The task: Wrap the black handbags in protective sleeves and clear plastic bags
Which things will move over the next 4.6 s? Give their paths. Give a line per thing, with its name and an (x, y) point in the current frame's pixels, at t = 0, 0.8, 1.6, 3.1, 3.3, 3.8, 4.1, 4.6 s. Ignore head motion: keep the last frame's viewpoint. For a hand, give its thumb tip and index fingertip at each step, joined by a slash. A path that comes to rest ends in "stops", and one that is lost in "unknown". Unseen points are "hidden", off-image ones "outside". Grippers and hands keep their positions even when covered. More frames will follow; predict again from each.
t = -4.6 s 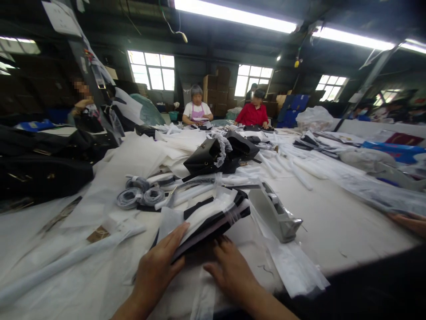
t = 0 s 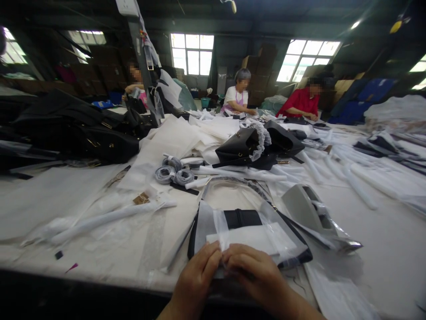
translucent white wrapping strip: (222, 233) (223, 254) (221, 248) (213, 233) (215, 237) (219, 269) (219, 270) (217, 259)
left hand: (223, 271)/(222, 253) (221, 273)/(224, 252) (218, 265)/(226, 248) (213, 263)/(223, 251) (217, 267)/(224, 250) (218, 265)/(225, 248) stops
right hand: (233, 268)/(230, 276) (233, 313)/(226, 301) (222, 295)/(219, 305) (244, 266)/(231, 261) (237, 312)/(222, 297) outside/(225, 313) outside/(226, 313) (236, 282)/(223, 278)

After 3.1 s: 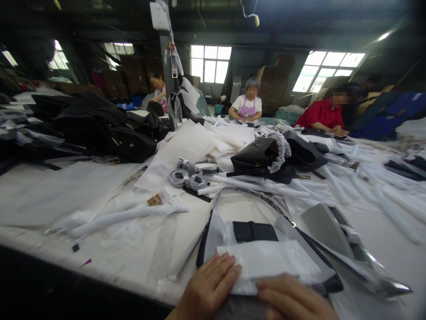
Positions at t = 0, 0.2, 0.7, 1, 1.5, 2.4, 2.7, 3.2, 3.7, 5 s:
translucent white wrapping strip: (228, 249) (230, 253) (234, 292) (235, 294) (233, 280) (231, 260) (231, 255) stops
left hand: (229, 284)/(239, 270) (233, 289)/(240, 270) (233, 286)/(241, 267) (231, 285)/(240, 269) (234, 285)/(241, 271) (218, 289)/(230, 278) (217, 294)/(237, 277) (226, 300)/(239, 281) (223, 300)/(237, 281) (228, 300)/(238, 281)
right hand: (266, 295)/(250, 285) outside outside outside (257, 314)/(240, 305) (241, 272)/(246, 279) (241, 270)/(245, 268) (237, 264)/(240, 258) (394, 261)/(391, 259) outside

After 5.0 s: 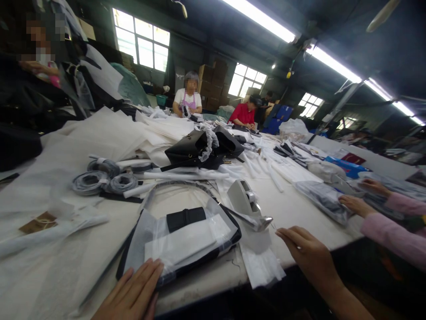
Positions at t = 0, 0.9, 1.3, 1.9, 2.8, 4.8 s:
black handbag with white protective wrapping: (183, 238) (180, 249) (179, 245) (180, 236) (182, 236) (174, 225)
left hand: (151, 294)/(163, 269) (141, 295)/(162, 267) (143, 286)/(160, 268) (144, 284)/(160, 267) (137, 290)/(161, 266) (132, 223)/(150, 216)
right hand: (279, 236)/(279, 234) (164, 265)/(166, 261) (161, 269)/(168, 247) (158, 224)/(170, 215) (159, 224)/(153, 206) unknown

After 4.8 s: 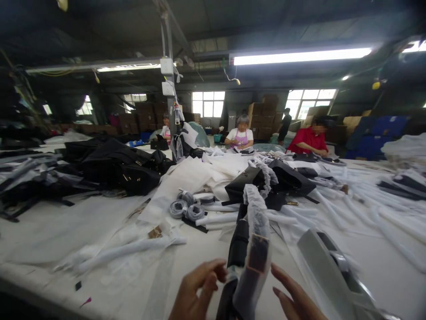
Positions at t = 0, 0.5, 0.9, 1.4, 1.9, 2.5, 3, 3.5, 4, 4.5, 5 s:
black handbag with white protective wrapping: (241, 267) (241, 261) (241, 261) (241, 261) (243, 262) (245, 251) (235, 237) (229, 242) (231, 246) (231, 244) (233, 248)
coiled strap wrapped in plastic: (178, 208) (185, 200) (198, 181) (323, 218) (254, 228) (240, 206) (237, 201) (235, 203) (237, 201) (237, 201) (238, 197)
brown cardboard tag: hidden hidden hidden hidden hidden (284, 221) (284, 221) (279, 223) (296, 220) (303, 205) (294, 214)
left hand: (209, 252)/(219, 249) (203, 207)/(202, 204) (193, 164)/(200, 175) (253, 185)/(250, 190) (245, 202)/(258, 223) (250, 200)/(248, 207) (249, 193)/(245, 196) (241, 195)/(241, 200) (241, 197)/(241, 202) (244, 197)/(246, 204) (250, 198)/(246, 204)

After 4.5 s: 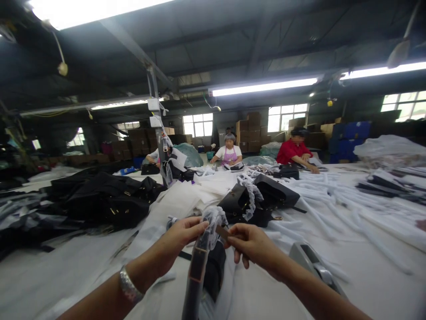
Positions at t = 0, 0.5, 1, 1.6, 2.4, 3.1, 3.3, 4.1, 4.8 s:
black handbag with white protective wrapping: (210, 271) (211, 276) (210, 277) (209, 281) (209, 285) (209, 287) (209, 291) (216, 301) (212, 283)
brown cardboard tag: (223, 233) (217, 241) (217, 242) (207, 247) (209, 242) hidden hidden hidden hidden
left hand: (212, 222)/(218, 228) (215, 223)/(217, 229) (217, 225)/(220, 229) (216, 229)/(213, 231) (211, 228)/(208, 220) (209, 231)/(213, 226) (207, 227)/(212, 226) (209, 246)/(212, 226) (218, 231)/(214, 229)
right hand: (223, 239)/(226, 240) (210, 228)/(212, 238) (210, 229)/(209, 231) (213, 223)/(209, 225) (223, 217)/(214, 224) (209, 227)/(209, 225) (208, 228)/(208, 227) (213, 230)/(212, 231) (245, 236)/(241, 234)

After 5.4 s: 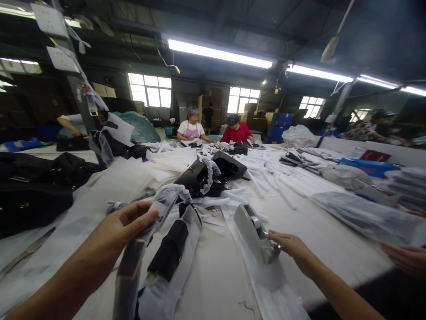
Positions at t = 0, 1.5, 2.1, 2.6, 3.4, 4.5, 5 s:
black handbag with white protective wrapping: (166, 262) (150, 275) (155, 273) (155, 270) (158, 281) hidden hidden
brown cardboard tag: (58, 277) (58, 277) (58, 277) (58, 277) (58, 277) (71, 269) (70, 272)
left hand: (160, 211)/(158, 206) (167, 215)/(165, 211) (166, 218)/(173, 211) (166, 218)/(170, 213) (156, 218)/(164, 202) (89, 253)/(90, 248) (84, 267)/(85, 260)
right hand: (269, 234)/(266, 236) (159, 209)/(171, 223) (171, 217)/(176, 229) (165, 217)/(166, 224) (174, 205)/(174, 207) unknown

